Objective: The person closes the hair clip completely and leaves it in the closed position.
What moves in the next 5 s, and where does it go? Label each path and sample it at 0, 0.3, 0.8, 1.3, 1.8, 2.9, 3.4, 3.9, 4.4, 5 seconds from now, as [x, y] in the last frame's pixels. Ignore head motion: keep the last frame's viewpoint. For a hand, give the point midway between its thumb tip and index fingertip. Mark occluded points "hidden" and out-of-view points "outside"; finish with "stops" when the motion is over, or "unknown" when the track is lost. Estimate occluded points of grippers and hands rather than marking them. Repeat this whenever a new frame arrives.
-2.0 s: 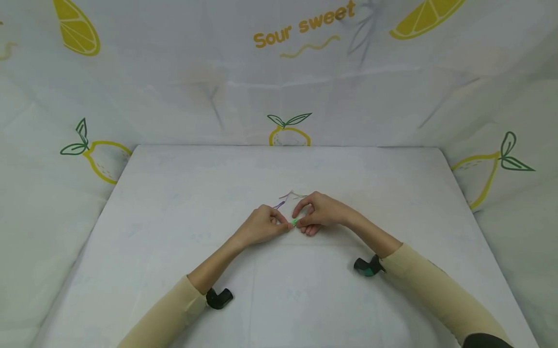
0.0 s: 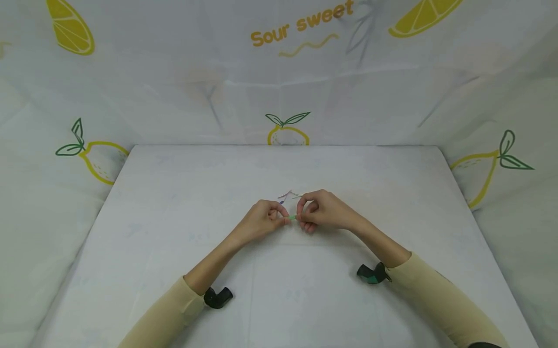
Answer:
green hair clip: [293, 218] [293, 218] [293, 212] [294, 210] [294, 208] [302, 205] [302, 204] [303, 202] [306, 199] [310, 196]
left hand: [295, 222] [294, 221] [295, 216] [295, 214] [296, 212] [301, 210] [301, 209] [302, 206] [305, 204] [310, 199]
right hand: [305, 218] [305, 219] [304, 217] [305, 215] [305, 213] [314, 208] [315, 208] [318, 205] [321, 202] [326, 198]

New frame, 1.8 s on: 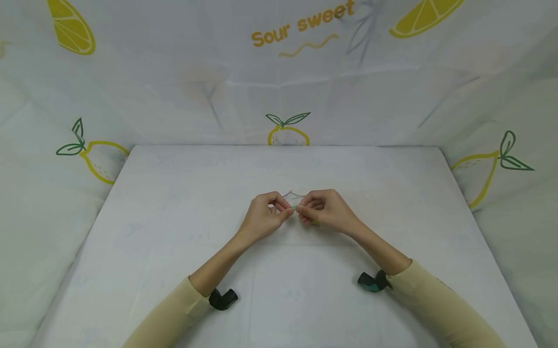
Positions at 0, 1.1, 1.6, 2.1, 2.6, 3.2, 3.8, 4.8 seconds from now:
green hair clip: [295, 208] [302, 205] [302, 205] [303, 202] [306, 199] [311, 196] [312, 198] [310, 202]
left hand: [296, 213] [302, 210] [301, 210] [302, 206] [305, 204] [310, 199] [310, 201] [309, 205]
right hand: [305, 213] [314, 208] [316, 208] [318, 205] [322, 202] [326, 198] [327, 200] [325, 204]

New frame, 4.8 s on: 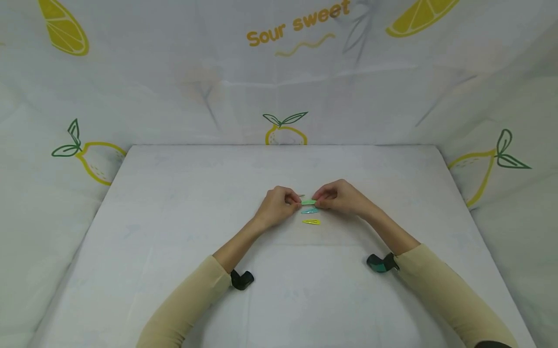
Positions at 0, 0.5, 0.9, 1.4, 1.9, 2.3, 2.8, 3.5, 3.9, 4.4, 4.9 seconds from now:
left hand: [307, 205] [307, 206] [307, 206] [307, 206] [307, 206] [307, 207] [305, 208] [296, 197] stops
right hand: [322, 203] [322, 203] [323, 203] [323, 204] [323, 204] [322, 202] [322, 201] [315, 196] stops

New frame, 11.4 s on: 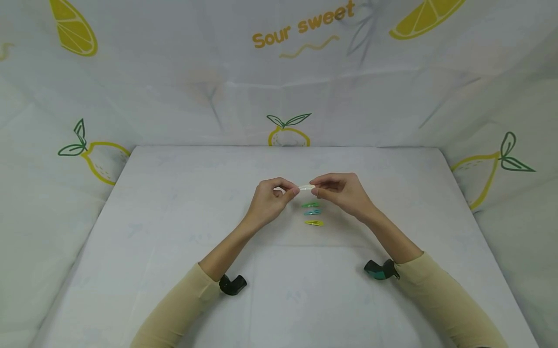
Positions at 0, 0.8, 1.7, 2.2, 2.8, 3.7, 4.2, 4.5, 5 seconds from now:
white hair clip: [306, 187] [306, 187] [308, 188] [309, 189] [308, 192] [305, 197] [299, 200] [296, 201] [294, 202]
left hand: [305, 192] [304, 192] [307, 193] [307, 193] [307, 197] [303, 201] [297, 204] [293, 205] [291, 206]
right hand: [319, 190] [320, 189] [324, 190] [324, 191] [323, 193] [319, 199] [313, 201] [310, 203] [308, 204]

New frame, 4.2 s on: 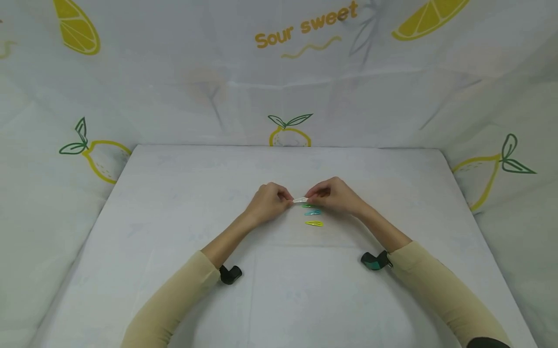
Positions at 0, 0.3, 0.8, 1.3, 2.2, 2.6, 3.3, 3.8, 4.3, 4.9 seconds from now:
left hand: [298, 204] [294, 205] [292, 207] [293, 206] [292, 205] [290, 203] [288, 198] stops
right hand: [314, 202] [311, 204] [309, 204] [309, 205] [309, 204] [306, 202] [304, 194] [296, 190] stops

